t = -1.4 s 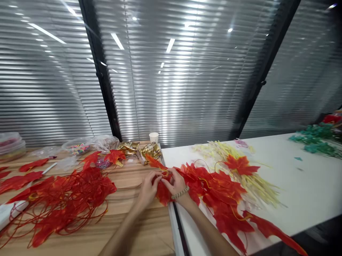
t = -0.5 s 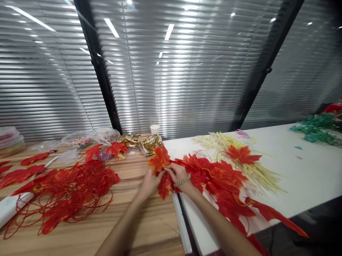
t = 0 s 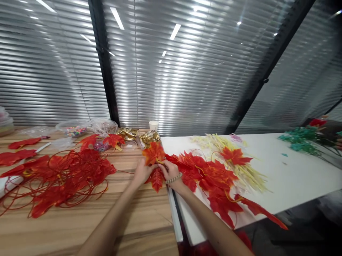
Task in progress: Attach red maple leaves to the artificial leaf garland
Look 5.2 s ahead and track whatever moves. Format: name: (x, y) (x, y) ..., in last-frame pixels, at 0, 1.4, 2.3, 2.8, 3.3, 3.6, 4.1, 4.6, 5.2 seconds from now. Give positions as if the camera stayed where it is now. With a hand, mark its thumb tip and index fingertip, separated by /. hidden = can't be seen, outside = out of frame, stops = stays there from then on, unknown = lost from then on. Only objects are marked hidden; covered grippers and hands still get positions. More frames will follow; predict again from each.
red-orange maple leaf sprig: (156, 164) (165, 162) (154, 160) (150, 155) (156, 158) (156, 159) (149, 159) (162, 167) (160, 167)
left hand: (157, 163)/(157, 162) (169, 163)/(168, 163) (155, 155)/(153, 153) (149, 150)/(147, 150) (153, 154)/(154, 154) (153, 153)/(154, 152) (151, 155)/(151, 157) (170, 165)/(169, 163) (168, 166)/(170, 165)
right hand: (160, 164)/(158, 167) (170, 156)/(169, 160) (166, 162)/(160, 158) (168, 162)/(167, 153) (168, 160)/(166, 159) (170, 160)/(171, 156) (168, 161)/(168, 159) unknown

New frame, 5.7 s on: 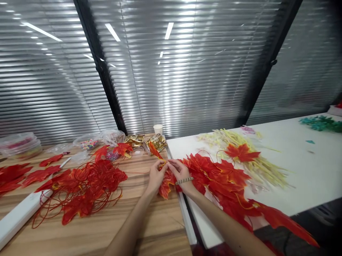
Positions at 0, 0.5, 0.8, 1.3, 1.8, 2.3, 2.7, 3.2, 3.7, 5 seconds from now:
red-orange maple leaf sprig: (163, 169) (162, 165) (158, 165) (162, 167) (164, 167) (161, 165) (160, 163) (162, 163) (171, 160) (173, 162)
left hand: (170, 164)/(169, 164) (166, 160)/(165, 160) (164, 160)/(163, 159) (169, 163)/(169, 161) (160, 156)/(165, 154) (164, 159)/(161, 152) (158, 159)/(160, 157) (162, 159)/(164, 158) (169, 164)/(173, 162) (173, 166)/(176, 161)
right hand: (169, 165)/(168, 161) (173, 162)/(168, 161) (169, 166)/(166, 163) (171, 165)/(167, 163) (176, 161)/(172, 161) (179, 159)/(175, 159) (182, 158)/(178, 159) (179, 158)/(174, 157) (179, 162)/(172, 161) (178, 160)/(175, 160)

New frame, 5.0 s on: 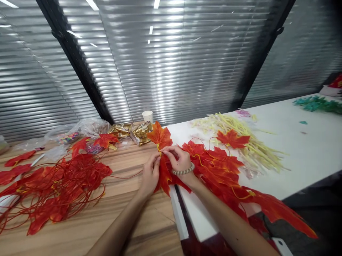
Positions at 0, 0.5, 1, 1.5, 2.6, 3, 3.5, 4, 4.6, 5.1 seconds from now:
red-orange maple leaf sprig: (161, 154) (161, 155) (160, 154) (160, 154) (157, 159) (156, 157) (157, 158) (155, 162) (156, 157) (155, 160)
red maple leaf garland: (216, 175) (217, 172) (217, 170) (218, 170) (213, 168) (215, 168) (216, 171) (215, 169) (215, 170) (213, 171)
left hand: (161, 158)/(165, 152) (159, 157)/(162, 154) (161, 158)/(162, 153) (161, 157)/(162, 153) (164, 159)/(163, 161) (162, 157)/(161, 159) (158, 157)/(162, 162) (156, 161)/(160, 163) (153, 156)/(155, 159) (153, 156)/(155, 158)
right hand: (167, 151)/(163, 152) (168, 152)/(162, 152) (168, 152)/(164, 152) (167, 152)/(163, 152) (163, 153)/(161, 155) (163, 153)/(160, 154) (162, 157)/(159, 156) (155, 163)/(151, 158) (157, 162)/(153, 156) (158, 161)/(153, 157)

